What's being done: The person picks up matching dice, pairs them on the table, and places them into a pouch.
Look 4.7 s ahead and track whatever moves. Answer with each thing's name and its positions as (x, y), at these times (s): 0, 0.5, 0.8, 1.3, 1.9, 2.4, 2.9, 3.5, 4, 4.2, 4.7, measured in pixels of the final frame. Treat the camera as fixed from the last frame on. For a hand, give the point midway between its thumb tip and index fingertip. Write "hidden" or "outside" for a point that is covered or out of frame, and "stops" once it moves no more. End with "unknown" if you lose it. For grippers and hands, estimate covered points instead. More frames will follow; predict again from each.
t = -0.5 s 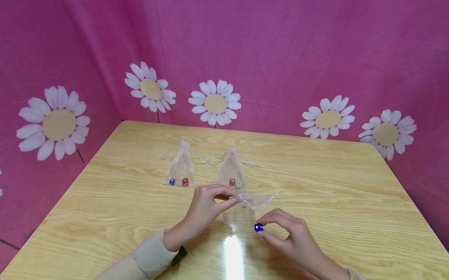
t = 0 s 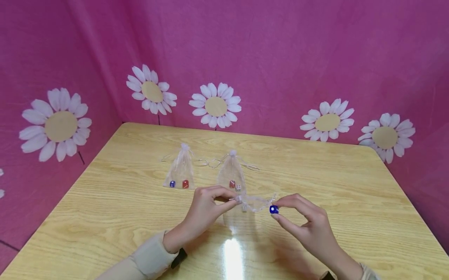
blue die: (274, 209) (262, 201) (258, 202) (249, 212) (250, 221) (250, 220) (249, 219) (249, 219) (248, 222) (248, 222) (253, 216)
sheer white drawstring pouch: (245, 212) (243, 213) (243, 213) (245, 211) (247, 211) (246, 210) (246, 208) (246, 207) (245, 207) (245, 207) (249, 204)
left hand: (242, 198) (242, 198) (243, 198) (242, 196) (242, 196) (241, 184) (238, 188) (232, 188) (228, 184) (227, 184) (223, 180)
right hand: (273, 207) (262, 200) (258, 200) (265, 197) (270, 201) (270, 201) (270, 201) (272, 199) (278, 197) (280, 198) (290, 196)

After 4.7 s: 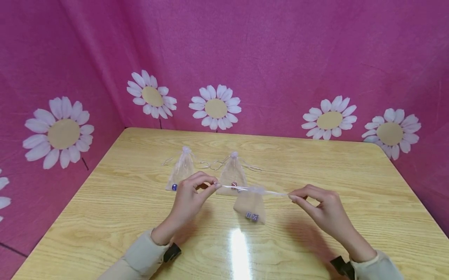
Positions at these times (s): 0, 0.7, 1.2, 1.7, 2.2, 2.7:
blue die: (255, 218) (275, 213) (291, 205) (290, 203) stops
sheer white drawstring pouch: (250, 205) (269, 201) (288, 194) (285, 187) stops
left hand: (223, 182) (239, 182) (259, 176) (259, 163) (258, 156) (257, 156)
right hand: (291, 196) (317, 186) (333, 178) (322, 168) (313, 164) (313, 163)

